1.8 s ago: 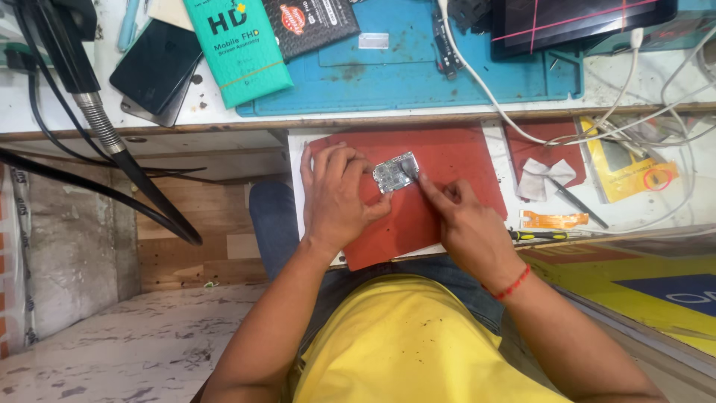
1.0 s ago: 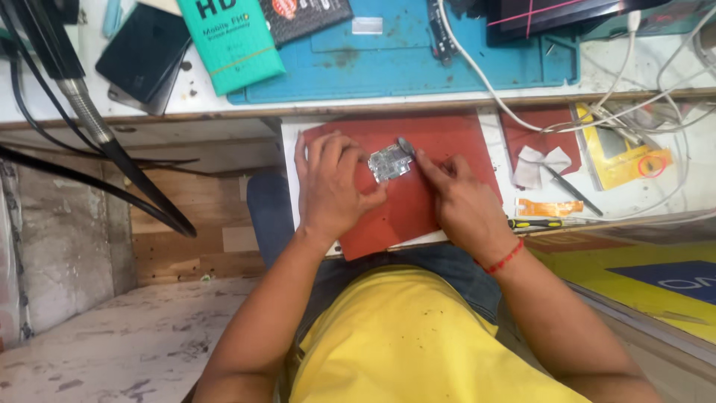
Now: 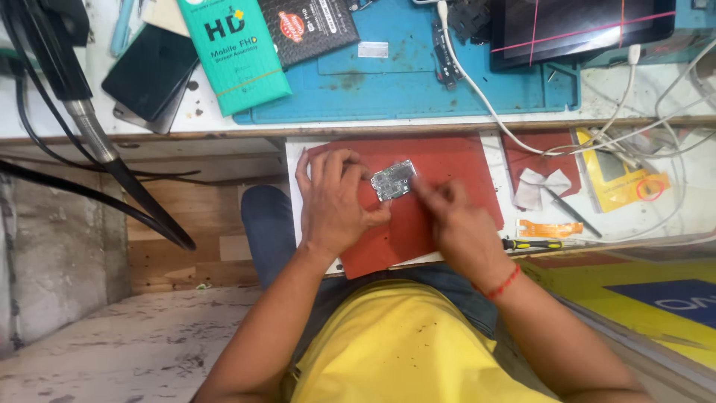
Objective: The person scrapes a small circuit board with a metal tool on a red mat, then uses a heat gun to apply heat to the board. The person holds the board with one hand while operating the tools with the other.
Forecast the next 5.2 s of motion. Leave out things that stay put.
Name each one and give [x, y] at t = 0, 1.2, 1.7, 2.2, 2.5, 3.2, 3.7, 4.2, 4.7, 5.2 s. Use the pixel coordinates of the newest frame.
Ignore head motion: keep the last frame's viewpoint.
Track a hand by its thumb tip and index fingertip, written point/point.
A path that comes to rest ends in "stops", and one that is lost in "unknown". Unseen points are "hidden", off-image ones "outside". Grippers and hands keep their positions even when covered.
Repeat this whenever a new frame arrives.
small cleaning brush with purple handle: [416, 181] [395, 192] [402, 190] [405, 187] [398, 193] [404, 186] [395, 194] stops
right hand: [439, 220]/[411, 186] [435, 216]/[404, 177] [431, 212]/[406, 178] [437, 210]/[411, 176] [431, 218]/[402, 186] [429, 210]/[406, 177] [428, 218]/[403, 184] [430, 218]/[402, 184] [424, 221]/[397, 191] [434, 218]/[400, 187]

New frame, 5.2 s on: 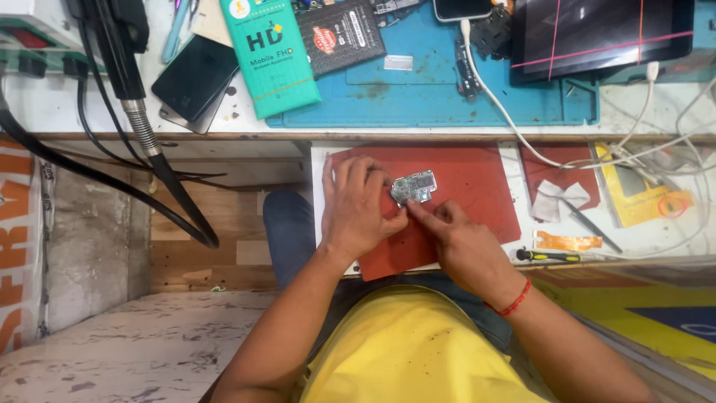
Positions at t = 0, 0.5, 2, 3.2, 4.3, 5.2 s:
small cleaning brush with purple handle: [411, 205] [412, 197] [429, 179] [420, 180] [413, 203] [413, 209]

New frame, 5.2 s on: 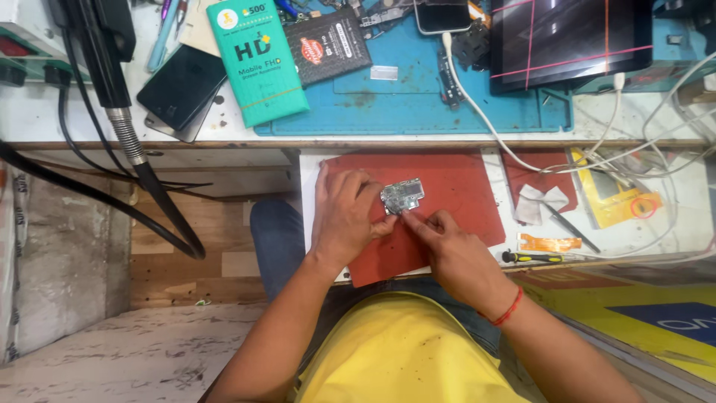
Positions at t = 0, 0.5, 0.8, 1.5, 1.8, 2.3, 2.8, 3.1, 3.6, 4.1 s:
small cleaning brush with purple handle: [403, 214] [403, 214] [415, 204] [417, 195] [418, 195] [410, 186] [423, 185] [409, 210] [405, 212] [403, 210]
right hand: [440, 238]/[410, 203] [436, 236]/[410, 204] [442, 235]/[418, 201] [443, 233]/[420, 197] [444, 233]/[422, 196] [437, 235]/[415, 201] [444, 229]/[423, 192] [445, 234]/[417, 199] [438, 231]/[413, 199] [433, 227]/[408, 195]

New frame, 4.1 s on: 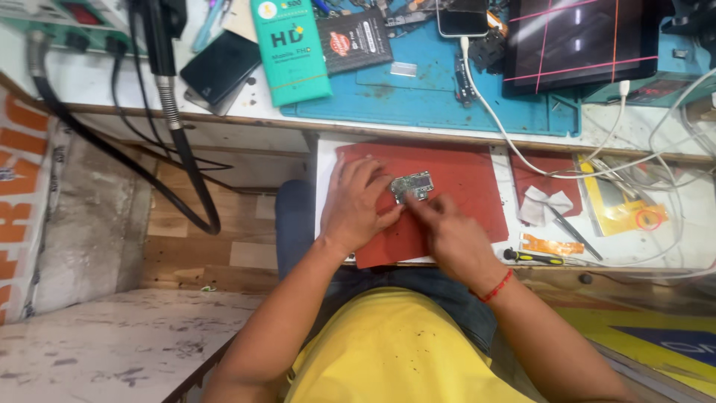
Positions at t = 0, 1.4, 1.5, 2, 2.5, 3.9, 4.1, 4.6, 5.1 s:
small cleaning brush with purple handle: [409, 200] [430, 182] [419, 206] [422, 201] [418, 200] [416, 194] [421, 191] [431, 191] [415, 193]
left hand: [397, 210]/[388, 176] [404, 214]/[397, 187] [404, 214]/[396, 189] [403, 207]/[393, 178] [399, 205]/[388, 174] [404, 207]/[389, 176] [406, 206]/[388, 177] [406, 209]/[392, 177] [398, 206]/[383, 176]
right hand: [437, 219]/[415, 187] [459, 216]/[429, 185] [457, 221]/[424, 194] [464, 225]/[429, 194] [449, 227]/[423, 195] [453, 219]/[423, 185] [451, 214]/[422, 182] [460, 211]/[427, 178] [445, 213]/[422, 182]

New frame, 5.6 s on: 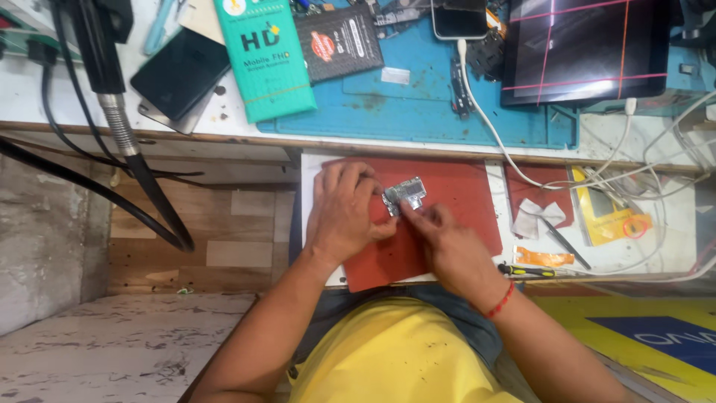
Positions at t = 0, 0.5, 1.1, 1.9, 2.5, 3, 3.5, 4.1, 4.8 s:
small cleaning brush with purple handle: [403, 205] [404, 216] [418, 206] [428, 189] [403, 214] [413, 206] [419, 196] stops

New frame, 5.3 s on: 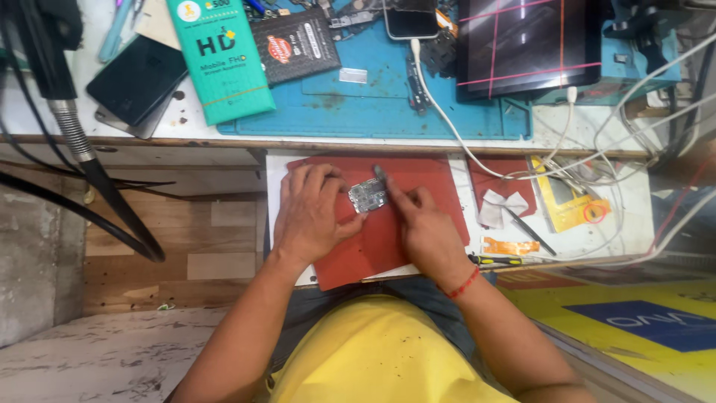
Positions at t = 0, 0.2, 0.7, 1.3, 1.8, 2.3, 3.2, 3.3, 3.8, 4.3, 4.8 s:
small circuit board: [368, 195] [367, 194] [368, 195] [374, 181] [372, 197] [372, 198] [370, 197] [372, 197] [374, 202] [371, 193] [369, 195]
small cleaning brush with purple handle: [387, 182] [384, 188] [388, 184] [372, 200] [370, 212] [366, 213] [391, 184] [371, 215] [380, 223] [384, 207] [470, 183]
left hand: [360, 218]/[344, 188] [360, 218]/[343, 188] [360, 218]/[343, 190] [361, 217]/[344, 186] [360, 219]/[345, 189] [358, 223]/[345, 194] [363, 223]/[346, 193] [359, 222]/[343, 191] [361, 224]/[346, 188] [361, 220]/[346, 190] [92, 112]/[31, 98]
right hand: [404, 227]/[383, 189] [405, 231]/[383, 196] [406, 232]/[384, 196] [409, 239]/[382, 204] [409, 233]/[380, 194] [405, 237]/[377, 203] [413, 227]/[388, 193] [406, 234]/[376, 202] [408, 240]/[380, 206] [415, 235]/[390, 203] [457, 217]/[466, 195]

